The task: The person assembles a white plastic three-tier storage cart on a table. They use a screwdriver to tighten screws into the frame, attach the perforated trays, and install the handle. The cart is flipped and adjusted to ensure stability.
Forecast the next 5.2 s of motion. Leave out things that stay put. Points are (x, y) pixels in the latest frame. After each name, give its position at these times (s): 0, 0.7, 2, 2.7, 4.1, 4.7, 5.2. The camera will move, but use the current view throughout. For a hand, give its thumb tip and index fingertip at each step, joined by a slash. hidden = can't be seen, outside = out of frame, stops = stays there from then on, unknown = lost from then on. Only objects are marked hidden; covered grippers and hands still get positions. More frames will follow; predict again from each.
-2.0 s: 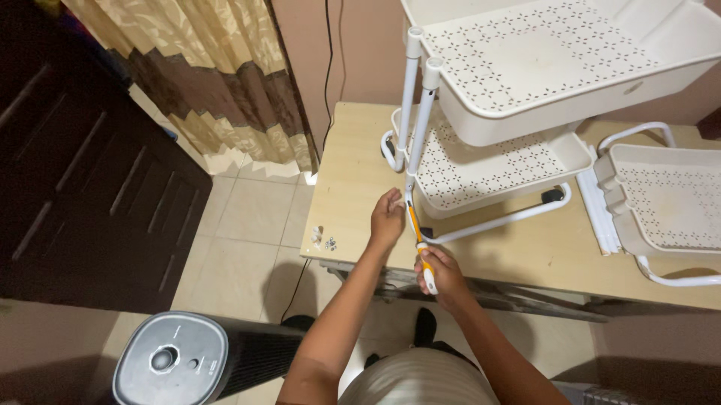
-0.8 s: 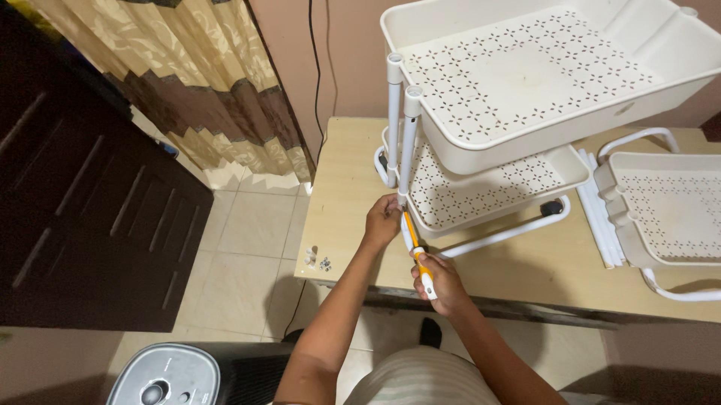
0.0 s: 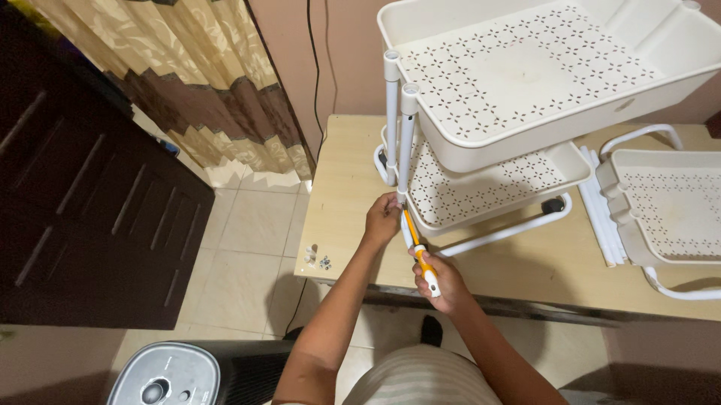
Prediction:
left hand: (399, 205)/(400, 194) (397, 206)/(399, 196) (386, 175)/(391, 164) (385, 184)/(388, 174) (412, 232)/(411, 231) stops
right hand: (426, 253)/(411, 253) (427, 252)/(409, 251) (434, 260)/(418, 261) (427, 263)/(419, 261) (418, 272)/(416, 267) (409, 280)/(414, 270) (408, 281)/(411, 278)

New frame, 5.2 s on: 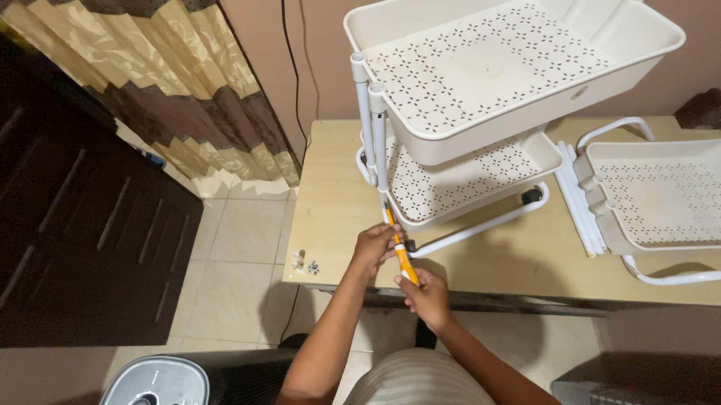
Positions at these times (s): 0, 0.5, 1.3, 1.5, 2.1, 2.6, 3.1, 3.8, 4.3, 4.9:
orange and white screwdriver: (400, 246) (401, 246) (402, 245) (403, 246) (402, 245) (404, 246) (404, 246) (410, 247) (411, 249) (401, 261)
left hand: (397, 228)/(399, 230) (396, 231)/(397, 229) (397, 230)/(402, 228) (389, 212)/(391, 219) (385, 197)/(389, 202) (384, 199)/(391, 203) (384, 200)/(392, 204) (381, 197)/(390, 204) (384, 201)/(388, 206) (329, 257)/(326, 255)
right hand: (398, 278)/(401, 276) (414, 271)/(396, 270) (412, 271)/(404, 268) (402, 278)/(408, 269) (416, 267)/(398, 267) (416, 270)/(403, 268) (417, 270)/(404, 269) (423, 272)/(409, 271) (425, 273)/(410, 272) (416, 286)/(404, 282)

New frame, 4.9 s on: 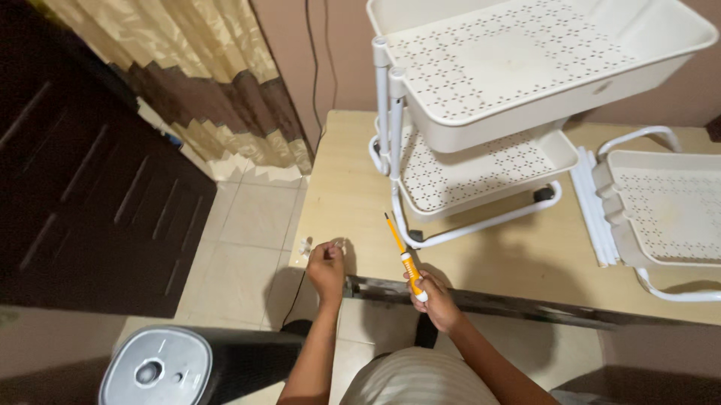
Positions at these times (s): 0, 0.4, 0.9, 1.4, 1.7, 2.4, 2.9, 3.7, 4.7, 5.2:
orange and white screwdriver: (406, 256) (378, 264) (368, 253) (364, 249) (358, 241) (349, 239) (347, 240) (355, 224) stops
white plastic tiered storage cart: (504, 113) (504, 113) (504, 113) (504, 113) (504, 113) (504, 113) (504, 113) (504, 113) (491, 99) (483, 102)
left hand: (334, 246)/(332, 245) (322, 269)/(317, 273) (325, 260)/(321, 258) (326, 248)/(326, 251) (326, 248)/(326, 254) (328, 273)/(316, 263) (328, 300)/(316, 288) (320, 307)/(310, 293) (487, 173)/(445, 148) (521, 135)/(505, 94)
right hand: (418, 282)/(406, 277) (391, 281)/(388, 288) (380, 270)/(381, 275) (377, 265)/(378, 266) (369, 262)/(373, 249) (358, 257)/(363, 239) (328, 262)/(325, 252) (335, 257)/(332, 249) (613, 85)/(618, 69) (629, 50)/(602, 40)

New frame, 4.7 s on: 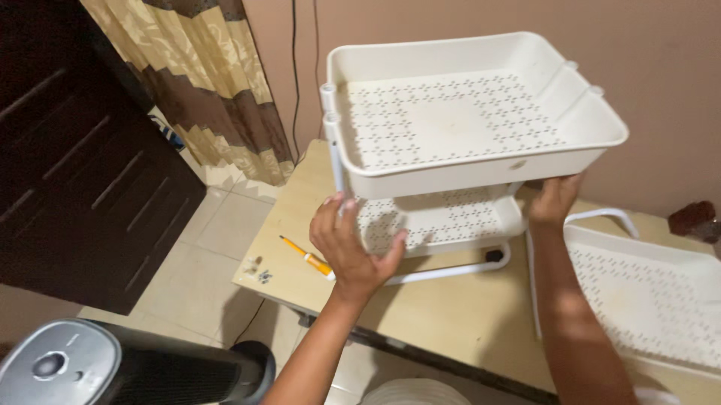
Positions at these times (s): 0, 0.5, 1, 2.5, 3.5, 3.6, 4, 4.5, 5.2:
white plastic tiered storage cart: (456, 160) (443, 162) (436, 173) (423, 177) (432, 174) (435, 172) (445, 175) (436, 178) (438, 174)
left hand: (397, 230)/(352, 200) (445, 200)/(425, 160) (433, 197)/(411, 159) (418, 194)/(386, 157) (452, 207)/(450, 160) (463, 206)/(464, 161) (468, 202)/(464, 177) (467, 203)/(468, 174) (471, 199)/(470, 168)
right hand: (554, 169)/(561, 154) (573, 139)/(554, 125) (549, 165)/(534, 153) (502, 211)/(518, 189) (511, 207)/(511, 189) (511, 205)/(513, 187) (522, 206)/(534, 188) (519, 208)/(524, 191) (592, 174)/(588, 165)

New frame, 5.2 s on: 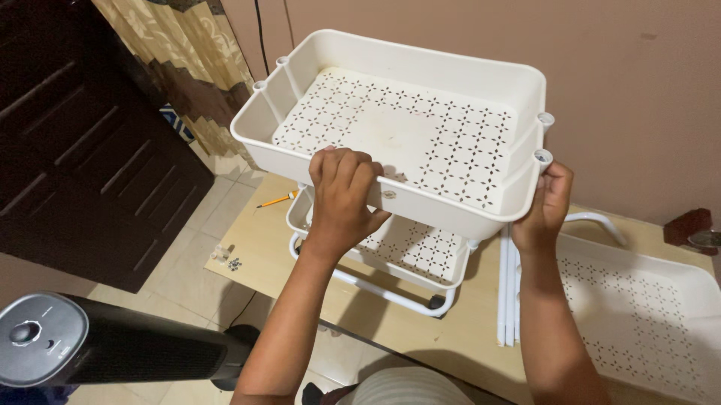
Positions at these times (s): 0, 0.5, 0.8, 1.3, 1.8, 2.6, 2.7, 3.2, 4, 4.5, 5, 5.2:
white plastic tiered storage cart: (391, 171) (387, 171) (388, 172) (389, 171) (389, 173) (384, 175) (392, 171) (382, 174) (387, 182) (386, 186) stops
left hand: (392, 201)/(379, 170) (385, 202)/(372, 173) (386, 206)/(374, 177) (386, 201)/(372, 176) (385, 205)/(368, 178) (449, 251)/(432, 198) (480, 260)/(463, 217) (490, 256)/(468, 238) (466, 294)/(440, 291) (471, 285)/(482, 258) (461, 291)/(472, 269) (479, 287)/(482, 261)
right hand: (534, 177)/(535, 166) (517, 172)/(524, 170) (528, 174)/(525, 165) (530, 190)/(508, 176) (520, 191)/(504, 175) (524, 212)/(496, 185) (522, 213)/(497, 190) (486, 224)/(495, 211) (485, 242)/(486, 224) (463, 245)/(477, 226) (464, 246)/(472, 232) (468, 244)/(473, 240)

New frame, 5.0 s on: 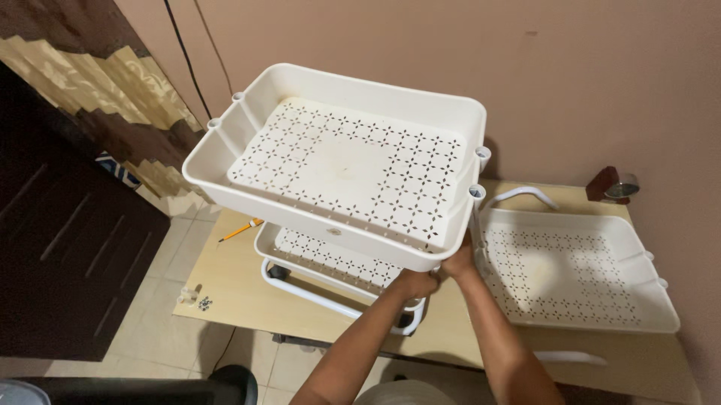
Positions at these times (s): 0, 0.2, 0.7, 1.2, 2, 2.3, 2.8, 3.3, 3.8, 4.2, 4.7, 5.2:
white plastic tiered storage cart: (341, 197) (342, 196) (341, 196) (337, 191) (345, 191) (348, 193) (361, 192) (351, 195) (359, 188) (348, 163) (341, 220) (321, 276)
left hand: (434, 279)/(441, 257) (449, 273)/(447, 248) (446, 268)/(448, 253) (433, 268)/(441, 244) (434, 266)/(442, 246) (443, 269)/(438, 246) (258, 216)/(248, 209) (202, 120)/(243, 127) (242, 133)/(260, 130) (218, 159)/(233, 145) (199, 233)/(215, 195) (179, 274)/(146, 227)
right hand: (429, 237)/(433, 223) (432, 234)/(435, 229) (481, 230)/(474, 221) (437, 200)/(444, 187) (439, 203)/(442, 193) (445, 198)/(445, 191) (485, 205)/(476, 199) (537, 164)/(509, 169) (508, 180)/(513, 162) (475, 197)/(480, 169) (465, 275)/(474, 230) (456, 341)/(470, 300)

